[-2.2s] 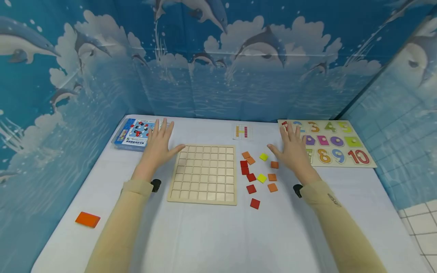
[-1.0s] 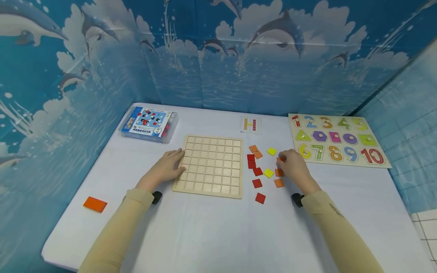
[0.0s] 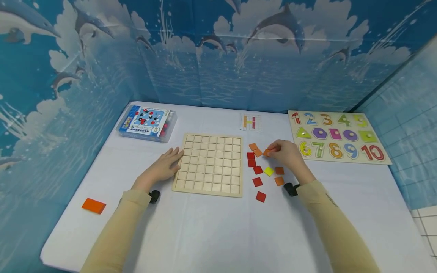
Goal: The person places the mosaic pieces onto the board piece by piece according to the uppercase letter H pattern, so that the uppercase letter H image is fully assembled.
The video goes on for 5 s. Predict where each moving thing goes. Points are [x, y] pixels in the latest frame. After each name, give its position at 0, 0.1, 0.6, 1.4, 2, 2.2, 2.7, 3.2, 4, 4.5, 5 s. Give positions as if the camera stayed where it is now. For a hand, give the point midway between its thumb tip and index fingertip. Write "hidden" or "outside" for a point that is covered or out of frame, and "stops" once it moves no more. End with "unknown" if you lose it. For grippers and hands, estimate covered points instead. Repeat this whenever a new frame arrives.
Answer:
orange square tile: [268, 152] [257, 149] [205, 143] [197, 146] stops
orange square tile: [279, 171] [279, 171] [279, 171] [279, 171] [279, 171] [279, 171] [279, 171] [279, 171] [282, 173] [267, 160] [218, 149]
right hand: [274, 152] [265, 148] [213, 143] [204, 145] [240, 144] [264, 150] [285, 161] [286, 169] [287, 174] [274, 159] [227, 148]

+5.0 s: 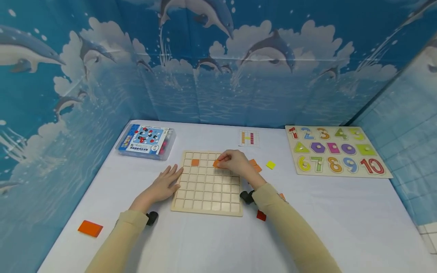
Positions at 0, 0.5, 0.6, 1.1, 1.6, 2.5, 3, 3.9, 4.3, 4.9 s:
orange square tile: [216, 164] [195, 166] stops
orange square tile: [283, 196] [283, 196] [283, 196] [283, 196] [283, 196] [283, 196] [283, 196] [280, 199] [280, 199] [233, 180]
right hand: [225, 163] [202, 166] [201, 167] [200, 167] [203, 169] [260, 171] [283, 186] [283, 201] [283, 201] [240, 180]

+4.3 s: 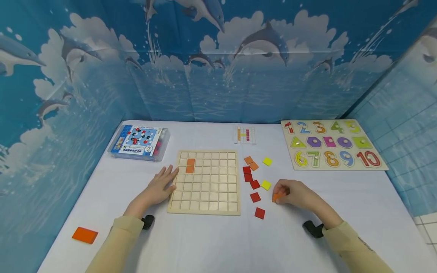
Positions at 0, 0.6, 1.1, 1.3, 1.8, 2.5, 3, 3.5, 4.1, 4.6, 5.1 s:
orange square tile: [278, 196] [230, 179] [194, 173] [191, 174] [188, 177] stops
right hand: [281, 198] [236, 179] [200, 173] [198, 173] [196, 175] [197, 177] [226, 166] [259, 159] [261, 159] [259, 164] [261, 167]

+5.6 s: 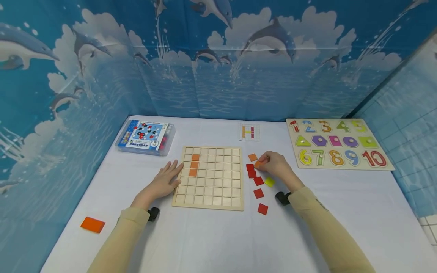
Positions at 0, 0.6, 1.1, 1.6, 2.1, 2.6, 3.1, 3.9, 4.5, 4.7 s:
orange square tile: [259, 164] [217, 167] [197, 174] [192, 178] stops
right hand: [265, 165] [225, 168] [202, 174] [199, 179] [200, 180] [218, 166] [253, 151] [257, 153] stops

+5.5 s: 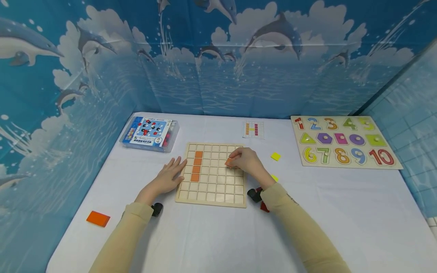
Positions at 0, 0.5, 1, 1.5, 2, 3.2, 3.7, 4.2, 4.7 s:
orange square tile: [229, 162] [206, 177] [196, 183] stops
right hand: [235, 161] [210, 177] [203, 183] [201, 185] [202, 186] [263, 167] [279, 173] [279, 178] [279, 180]

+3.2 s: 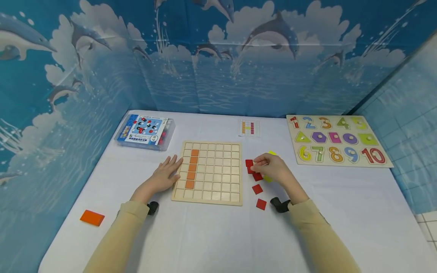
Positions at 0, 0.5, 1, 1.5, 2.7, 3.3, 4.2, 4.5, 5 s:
yellow square tile: [268, 178] [268, 178] [269, 176] [269, 176] [225, 168] [205, 166] [201, 169] stops
right hand: [259, 165] [275, 172] [274, 176] [275, 178] [232, 166] [211, 165] [209, 168] [209, 167] [232, 154]

